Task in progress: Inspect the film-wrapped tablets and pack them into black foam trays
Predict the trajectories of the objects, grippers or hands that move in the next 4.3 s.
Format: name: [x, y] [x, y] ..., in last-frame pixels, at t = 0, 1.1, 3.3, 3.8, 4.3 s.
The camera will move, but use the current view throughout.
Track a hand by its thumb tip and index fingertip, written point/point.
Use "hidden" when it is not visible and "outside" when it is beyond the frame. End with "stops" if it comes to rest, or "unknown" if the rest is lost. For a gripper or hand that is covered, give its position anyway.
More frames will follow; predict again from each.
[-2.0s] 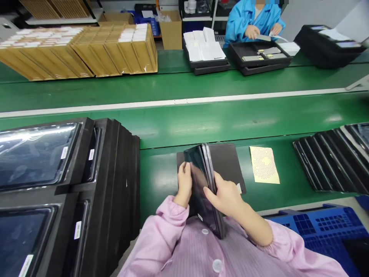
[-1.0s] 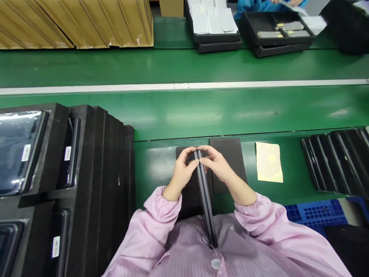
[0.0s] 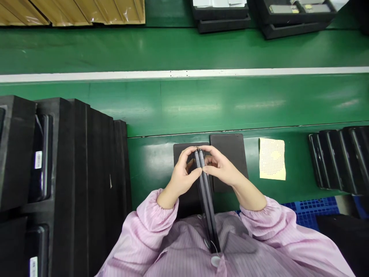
film-wrapped grey tablet: [205, 200] [207, 195] hidden hidden [183, 276]
film-wrapped grey tablet: [210, 199] [212, 195] hidden hidden [211, 262]
left hand: [202, 169]/[197, 150] [200, 203]/[197, 177] unknown
right hand: [202, 169]/[199, 150] [217, 199]/[212, 173] unknown

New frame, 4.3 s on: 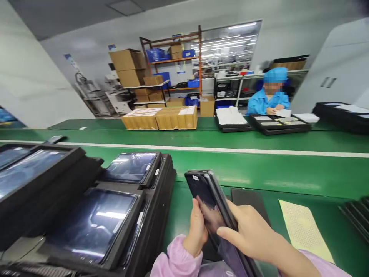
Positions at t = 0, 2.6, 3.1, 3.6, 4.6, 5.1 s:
film-wrapped grey tablet: [213, 215] hidden hidden hidden [201, 212] [214, 205]
film-wrapped grey tablet: [226, 212] hidden hidden [233, 201] [263, 209] [260, 206]

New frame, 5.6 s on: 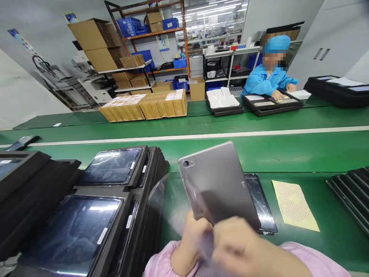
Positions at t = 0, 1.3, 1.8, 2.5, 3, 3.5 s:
film-wrapped grey tablet: [219, 192] [204, 207] [217, 207] [235, 206] [289, 203] outside
film-wrapped grey tablet: [261, 204] [240, 196] [219, 192] [235, 196] hidden hidden
left hand: [207, 225]/[206, 216] [204, 204]/[199, 204] unknown
right hand: [219, 243]/[227, 254] [249, 191]/[253, 189] [222, 198]/[225, 194] [239, 207]/[243, 181] [304, 197]/[303, 187] outside

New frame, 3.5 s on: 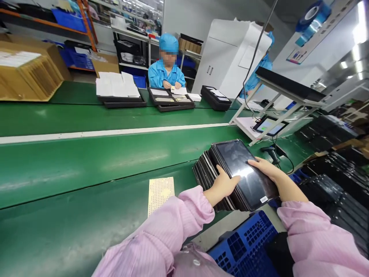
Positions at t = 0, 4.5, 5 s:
film-wrapped grey tablet: [243, 172] [237, 162] [237, 162]
stack of tablets and foam pads: [228, 181] [231, 170] [233, 162]
right hand: [246, 161]/[246, 163] [204, 187]/[209, 174] [233, 188]/[237, 171]

